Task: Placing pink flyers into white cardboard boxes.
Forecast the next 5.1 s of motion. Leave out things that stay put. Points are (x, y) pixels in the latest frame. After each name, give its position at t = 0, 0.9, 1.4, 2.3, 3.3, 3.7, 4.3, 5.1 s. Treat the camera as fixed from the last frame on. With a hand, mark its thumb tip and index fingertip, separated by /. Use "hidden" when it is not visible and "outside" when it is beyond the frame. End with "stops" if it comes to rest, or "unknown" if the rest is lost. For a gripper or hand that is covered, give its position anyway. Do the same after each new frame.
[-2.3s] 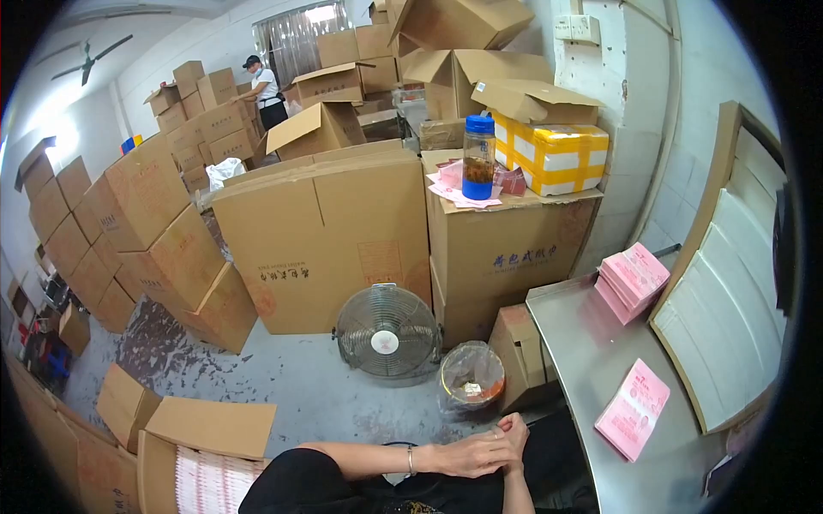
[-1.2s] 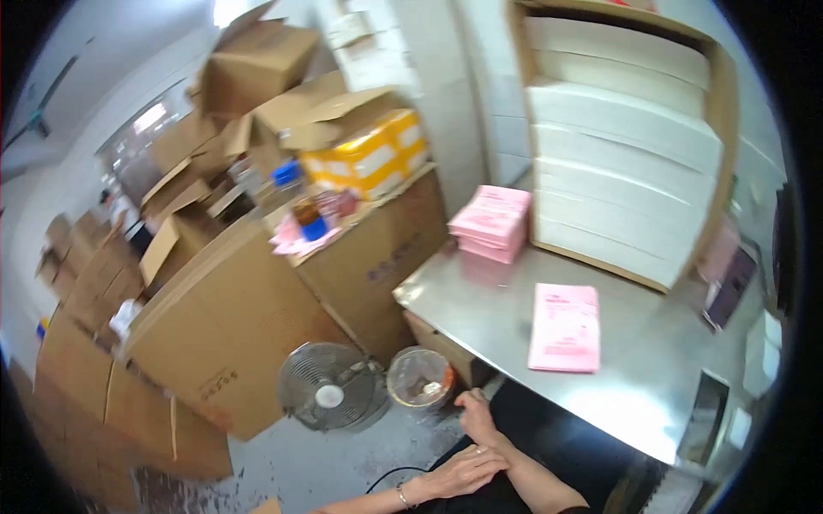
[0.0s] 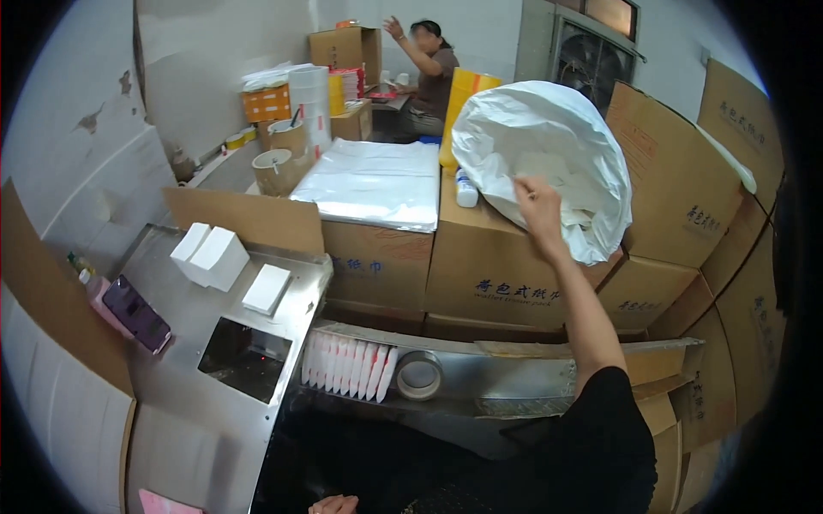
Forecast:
white hand-wiping tissue: hidden (419, 289) outside outside (299, 496) (306, 508) (319, 509) outside
left hand: (349, 512)/(353, 499) (388, 451)/(357, 421) (268, 513)/(290, 509) outside/(260, 513) (297, 508)/(300, 502) outside/(294, 512) (320, 511)/outside outside
right hand: (517, 188)/(516, 182) (439, 292)/(432, 290) (304, 492)/outside (287, 505)/(276, 509) outside/(254, 493) outside outside outside

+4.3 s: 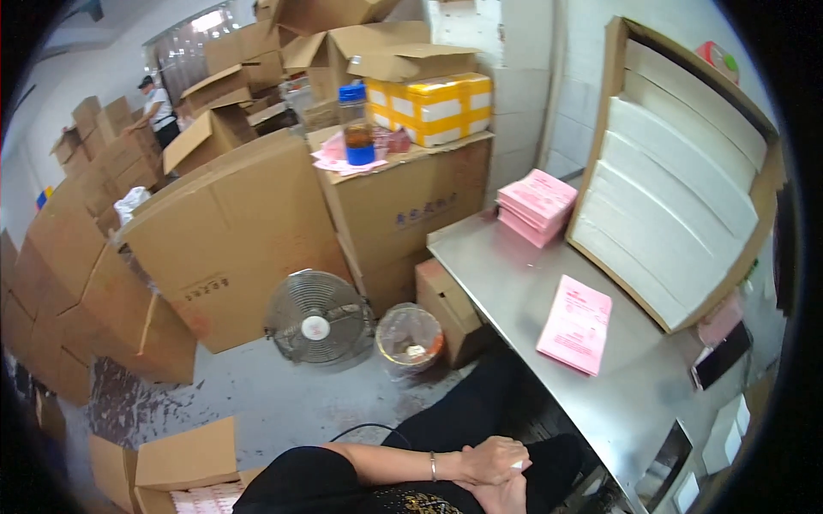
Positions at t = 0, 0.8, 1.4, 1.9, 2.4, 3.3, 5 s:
white hand-wiping tissue: (518, 465) (496, 422) (493, 441) (504, 440) (488, 439) (409, 335) hidden
left hand: (522, 471)/(511, 468) (505, 417)/(496, 442) (505, 433)/(497, 442) (511, 455)/(528, 442) (494, 431)/(508, 442) (410, 327)/(404, 313) (556, 348)/(575, 314)
right hand: (509, 455)/(492, 441) (480, 463)/(497, 435) (491, 454)/(478, 443) (549, 444)/(506, 425) (486, 446)/(487, 444) (521, 472)/(524, 465) (664, 502)/(664, 500)

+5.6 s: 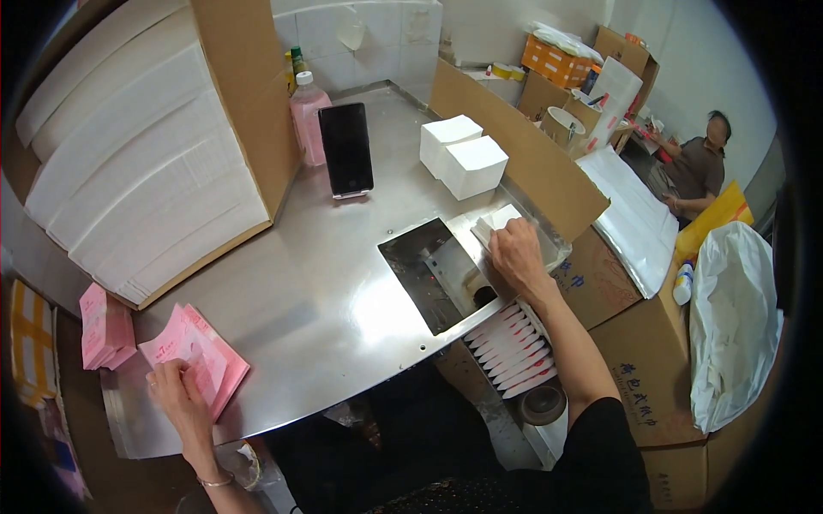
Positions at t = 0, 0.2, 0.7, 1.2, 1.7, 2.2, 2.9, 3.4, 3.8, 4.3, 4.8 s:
pink printed wrapper: (184, 353) (282, 341) (374, 338) (345, 342) (360, 337) (364, 334) (362, 332) (372, 330) (435, 287) (469, 288) hidden
short stack of white tissues: (496, 225) (496, 225) (496, 225) (496, 225) (530, 159) (479, 147) hidden hidden hidden hidden hidden
tall stack of white tissues: (475, 167) (475, 167) (475, 167) (475, 167) (475, 167) (475, 167) (475, 167) (475, 167) (475, 167) (481, 182) (495, 216)
tall stack of white tissues: (447, 144) (447, 144) (447, 144) (447, 144) (447, 144) (447, 144) (447, 144) (447, 144) (447, 144) (451, 154) (468, 181)
thin bundle of folded tissues: hidden hidden (386, 299) (314, 325) (355, 370) (367, 365) (370, 362) hidden hidden hidden hidden
left hand: (188, 370)/(184, 370) (282, 369)/(279, 367) (374, 370)/(369, 341) (360, 362)/(337, 326) (360, 361)/(337, 341) (367, 352)/(346, 336) (369, 353)/(347, 334) (374, 375)/(357, 322) (346, 393)/(344, 375) (201, 384)/(192, 372) (199, 374)/(198, 371)
right hand: (494, 236)/(500, 241) (498, 238)/(505, 242) (413, 329)/(396, 310) (443, 276)/(450, 249) (536, 165)/(533, 173) (465, 166)/(470, 163) (474, 173)/(472, 163) (377, 356)/(366, 336) (440, 289)/(450, 295) (445, 129)/(458, 141) (486, 155)/(487, 145)

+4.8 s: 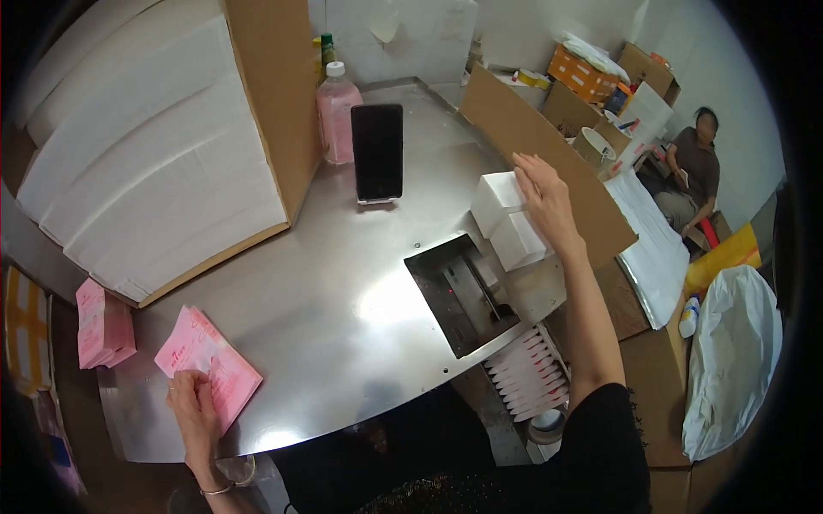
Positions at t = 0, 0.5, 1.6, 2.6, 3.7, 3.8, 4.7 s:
pink printed wrapper: (202, 364) (344, 360) (362, 349) (380, 322) hidden hidden hidden
pink printed wrapper: hidden (206, 376) (206, 376) (206, 376) (383, 351) (366, 347) hidden
thin bundle of folded tissues: hidden hidden hidden hidden (391, 348) (379, 383) hidden
left hand: (202, 384)/(201, 381) (342, 376)/(333, 370) (378, 383)/(360, 345) (403, 385)/(391, 334) (386, 391)/(374, 360) (380, 396)/(355, 349) unknown
right hand: (517, 175)/(516, 163) (520, 235)/(527, 242) (492, 263)/(499, 236) (379, 329)/(374, 317) (420, 360)/(404, 337) (399, 405)/(380, 385) (526, 245)/(527, 224)

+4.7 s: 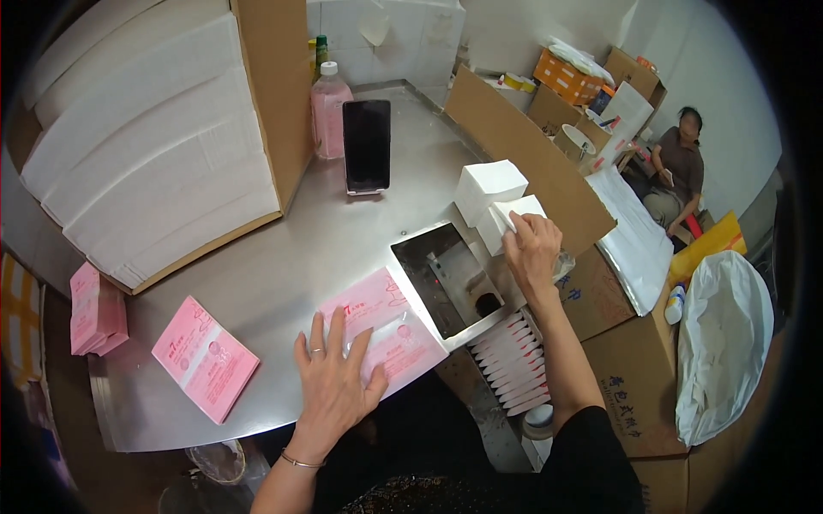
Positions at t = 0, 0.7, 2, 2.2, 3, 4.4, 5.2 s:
pink printed wrapper: hidden (380, 334) (375, 317) (372, 317) (425, 276) hidden hidden
pink printed wrapper: (206, 359) (206, 359) (206, 359) (206, 359) (206, 359) (353, 332) (367, 327)
thin bundle of folded tissues: hidden (513, 212) (352, 323) (349, 327) hidden hidden hidden
thin bundle of folded tissues: hidden hidden hidden hidden hidden (333, 320) (378, 357)
right hand: (512, 234)/(512, 213) (505, 229)/(508, 222) (508, 229)/(513, 228) (510, 229)/(511, 229) (424, 276)/(425, 267) (440, 279)/(441, 260) (508, 236)/(508, 213)

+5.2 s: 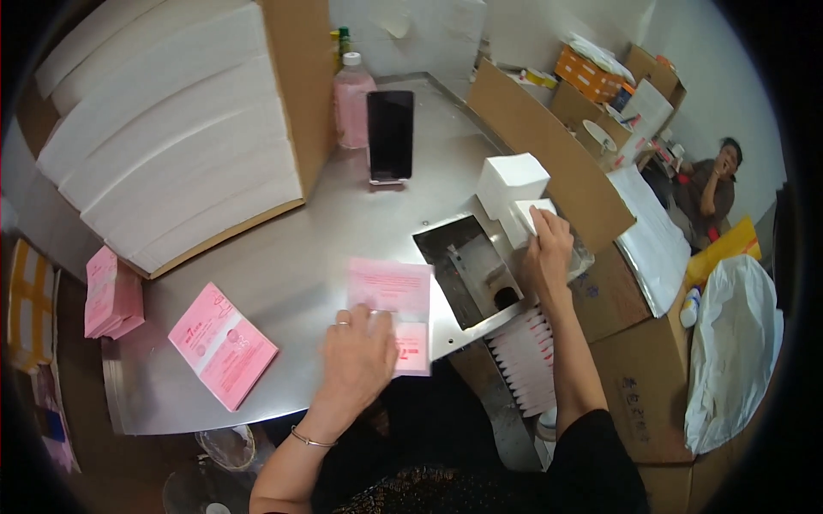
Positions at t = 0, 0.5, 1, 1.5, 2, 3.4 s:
pink printed wrapper: (390, 316) (411, 284) (484, 279) hidden hidden hidden
pink printed wrapper: (222, 346) (222, 346) (222, 346) (402, 320) (365, 320) (462, 285)
thin bundle of folded tissues: hidden hidden hidden (441, 272) (341, 308) hidden
left hand: (396, 341)/(383, 318) (372, 368)/(376, 318) (223, 376)/(216, 362) (400, 354)/(402, 328) (373, 345)/(359, 308) (316, 381)/(321, 370)
right hand: (532, 231)/(533, 209) (414, 283)/(411, 267) (523, 229)/(529, 226) (450, 299)/(441, 279) (474, 265)/(478, 257) (477, 283)/(475, 280)

